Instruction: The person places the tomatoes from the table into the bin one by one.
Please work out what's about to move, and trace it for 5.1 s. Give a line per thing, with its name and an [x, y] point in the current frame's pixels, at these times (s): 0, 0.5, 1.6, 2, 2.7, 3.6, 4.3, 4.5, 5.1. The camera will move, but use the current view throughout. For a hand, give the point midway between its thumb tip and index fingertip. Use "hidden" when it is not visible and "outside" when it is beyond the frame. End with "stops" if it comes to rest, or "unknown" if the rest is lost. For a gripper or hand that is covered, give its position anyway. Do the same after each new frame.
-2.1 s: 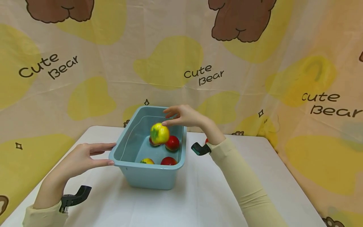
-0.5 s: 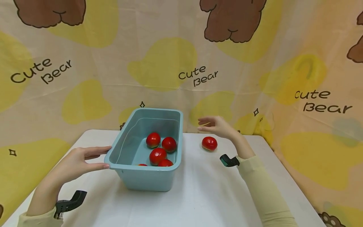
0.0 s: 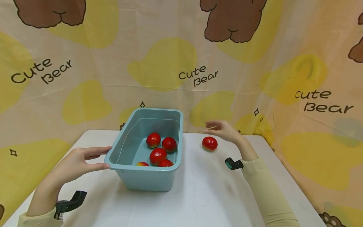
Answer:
right hand: [204, 129] [208, 133] [212, 138] [210, 140] [209, 141] [212, 141] [211, 140] stops

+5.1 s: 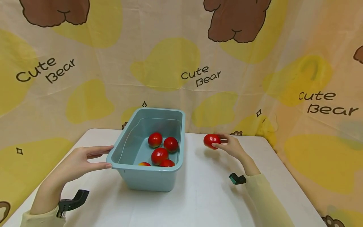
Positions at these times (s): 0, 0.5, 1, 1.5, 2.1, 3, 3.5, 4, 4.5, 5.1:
red and yellow tomato: [212, 141] [210, 140] [209, 138] [208, 135] [204, 134] [191, 126] [183, 124] [175, 122] [165, 123] [152, 161]
right hand: [212, 139] [210, 138] [209, 136] [208, 135] [205, 133] [192, 125] [184, 122] [175, 120] [165, 119] [158, 120]

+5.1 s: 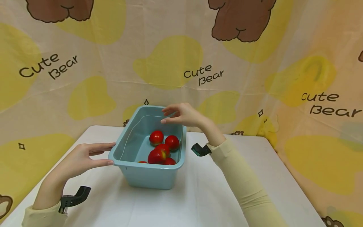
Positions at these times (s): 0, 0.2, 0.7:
right hand: [160, 118] [164, 119] [182, 123]

